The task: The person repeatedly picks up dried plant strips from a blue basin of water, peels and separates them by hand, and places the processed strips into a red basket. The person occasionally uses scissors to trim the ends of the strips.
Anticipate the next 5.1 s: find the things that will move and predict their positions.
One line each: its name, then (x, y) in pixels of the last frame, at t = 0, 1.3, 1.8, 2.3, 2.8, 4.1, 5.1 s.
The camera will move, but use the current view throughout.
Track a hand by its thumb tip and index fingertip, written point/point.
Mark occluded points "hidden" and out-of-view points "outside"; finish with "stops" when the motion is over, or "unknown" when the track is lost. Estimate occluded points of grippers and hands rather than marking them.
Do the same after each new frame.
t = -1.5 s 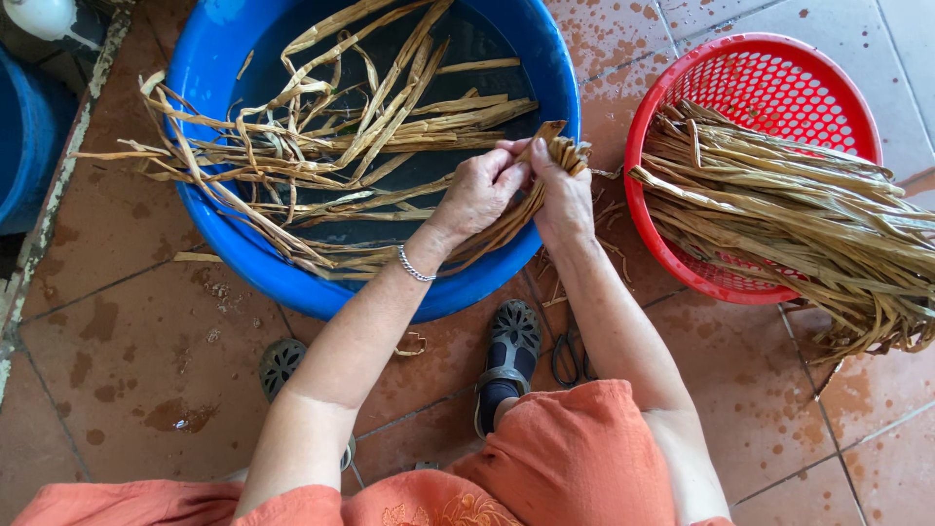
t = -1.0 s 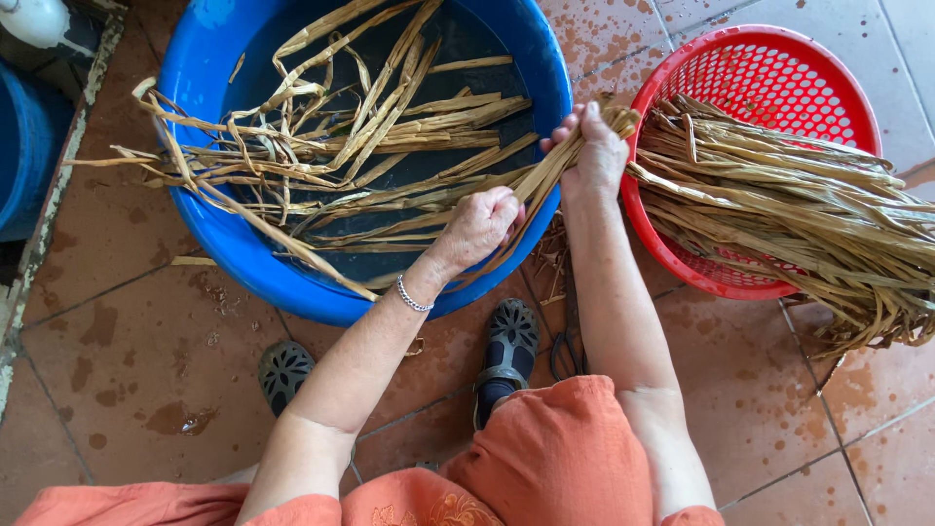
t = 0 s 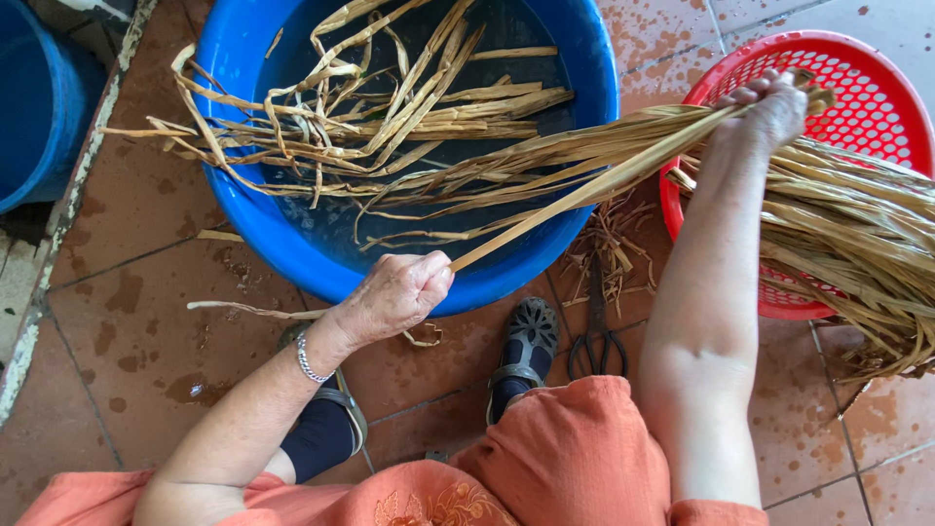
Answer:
bundle of dried plant strips: (584, 153) (421, 268) (459, 261) (457, 223) (525, 176) (446, 258) (440, 226)
left hand: (449, 274)/(440, 276) (469, 243)/(456, 227) (492, 170)/(498, 173) (522, 190)/(524, 214) (494, 236)/(483, 245) (446, 167)/(444, 157) (542, 178)/(534, 180)
right hand: (791, 66)/(778, 69) (499, 201)/(508, 184) (510, 171)/(511, 159) (576, 123)/(562, 135) (672, 83)/(662, 90) (513, 179)/(526, 184) (566, 139)/(562, 145)

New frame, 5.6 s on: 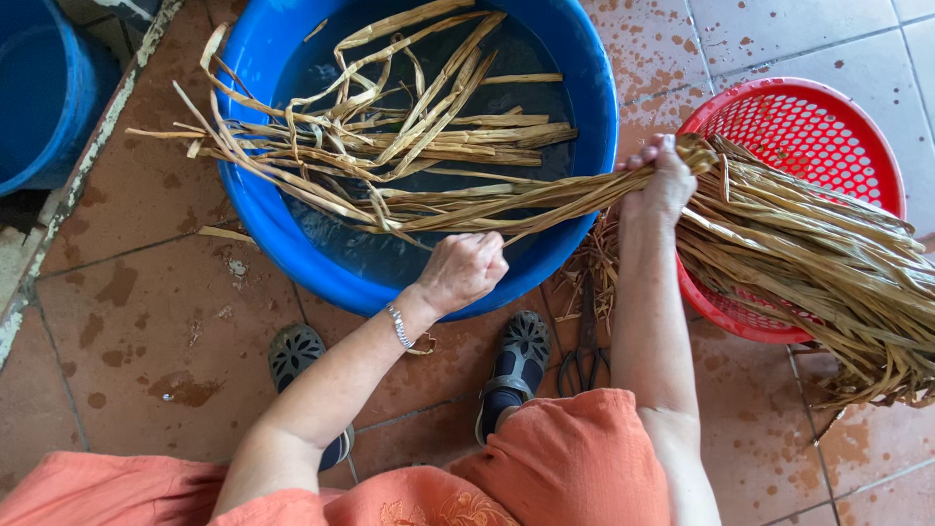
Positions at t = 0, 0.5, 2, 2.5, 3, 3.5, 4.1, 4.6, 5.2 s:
bundle of dried plant strips: (519, 205) (534, 193) (536, 234) (520, 231) (479, 267) (479, 268) (463, 227) (478, 216) (474, 227)
left hand: (498, 251)/(491, 256) (431, 264)/(426, 264) (257, 104)/(267, 114) (242, 85)/(254, 95) (533, 185)/(536, 184) (531, 187)/(541, 192) (513, 216)/(512, 241) (467, 259)/(462, 278) (357, 263)/(363, 219)
right hand: (674, 136)/(659, 142) (719, 120)/(704, 123) (682, 158)/(681, 158) (677, 145)/(678, 148) (550, 169)/(547, 158) (552, 159)/(544, 164) (591, 124)/(590, 129) (613, 111)/(613, 115) (578, 139)/(579, 136)

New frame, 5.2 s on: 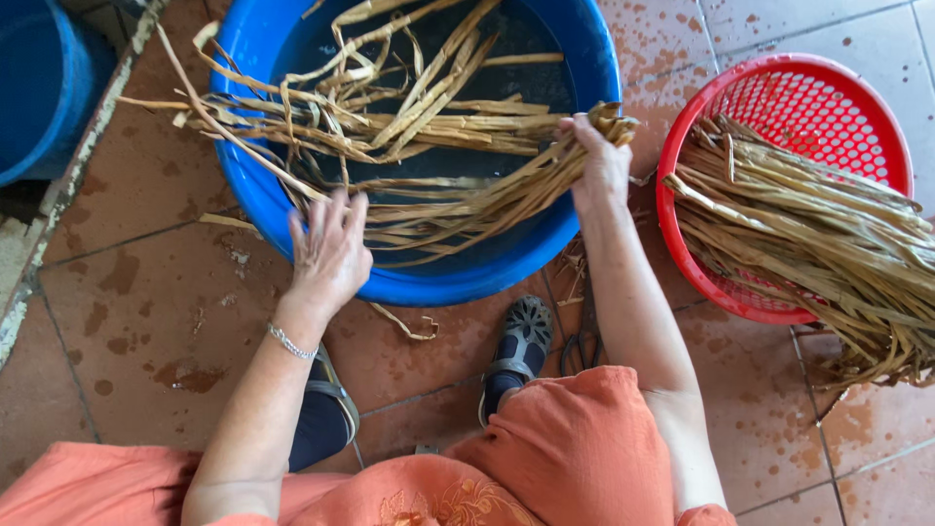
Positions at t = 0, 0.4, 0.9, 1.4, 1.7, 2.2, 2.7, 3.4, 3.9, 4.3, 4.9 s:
bundle of dried plant strips: (475, 212) (417, 239) (413, 223) (451, 224) (461, 222) (375, 220) (345, 202) (475, 154) (553, 49) (459, 143) (409, 165)
left hand: (359, 248)/(364, 204) (478, 260)/(478, 175) (448, 214)/(448, 196) (495, 219)/(508, 207) (492, 237)/(496, 234) (455, 210)/(458, 209) (404, 220)/(408, 209) (444, 170)/(441, 159) (447, 42)/outside (471, 123)/(471, 137) (453, 116)/(445, 127)
right hand: (580, 120)/(581, 117) (524, 156)/(534, 143) (578, 134)/(566, 132) (552, 129)/(538, 151) (620, 100)/(593, 117) (492, 217)/(480, 161) (526, 181)/(527, 137) (627, 156)/(617, 126) (625, 162)/(636, 127) (474, 248)/(486, 189) (469, 284)/(458, 269)

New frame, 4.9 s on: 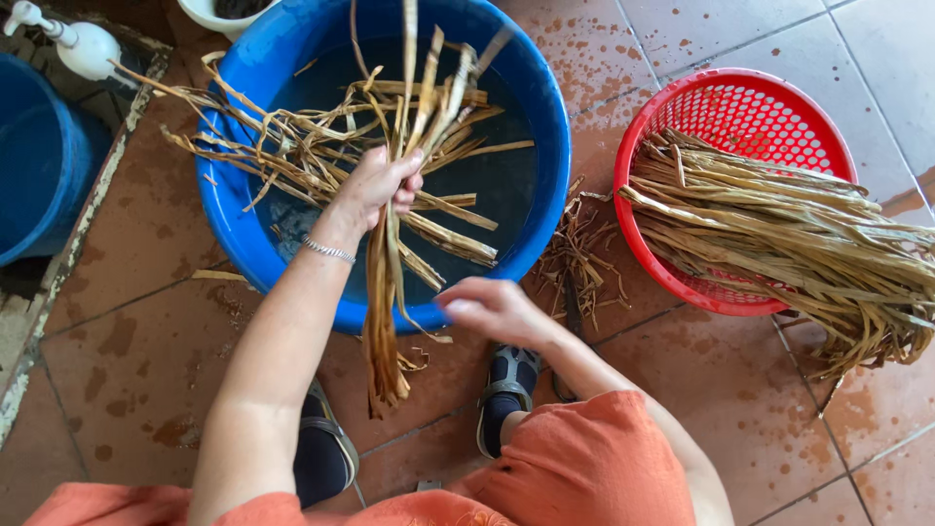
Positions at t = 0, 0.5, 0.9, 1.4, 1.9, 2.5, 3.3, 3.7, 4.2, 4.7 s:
bundle of dried plant strips: (387, 205) (366, 208) (367, 234) (417, 239) (446, 270) (423, 275) (380, 218) (397, 244) (372, 219) (379, 235)
black scissors: (571, 321) (572, 334) (574, 339) (559, 336) (565, 324) (572, 303) (554, 313) (551, 300) (554, 299) (563, 294)
left hand: (423, 156)/(417, 167) (398, 189)/(412, 207) (395, 228)/(386, 236) (447, 237)/(437, 249) (475, 272)/(469, 285) (445, 275)/(456, 285) (379, 227)/(408, 236) (407, 246)/(429, 259) (350, 223)/(387, 248) (366, 244)/(394, 267)
right hand: (454, 310)/(444, 297) (570, 363)/(590, 347) (568, 370)/(593, 350) (576, 371)/(549, 323) (568, 359)/(545, 318) (562, 316)/(544, 292) (566, 327)/(509, 296) (535, 310)/(514, 294) (560, 313)/(520, 282) (565, 316)/(523, 263)

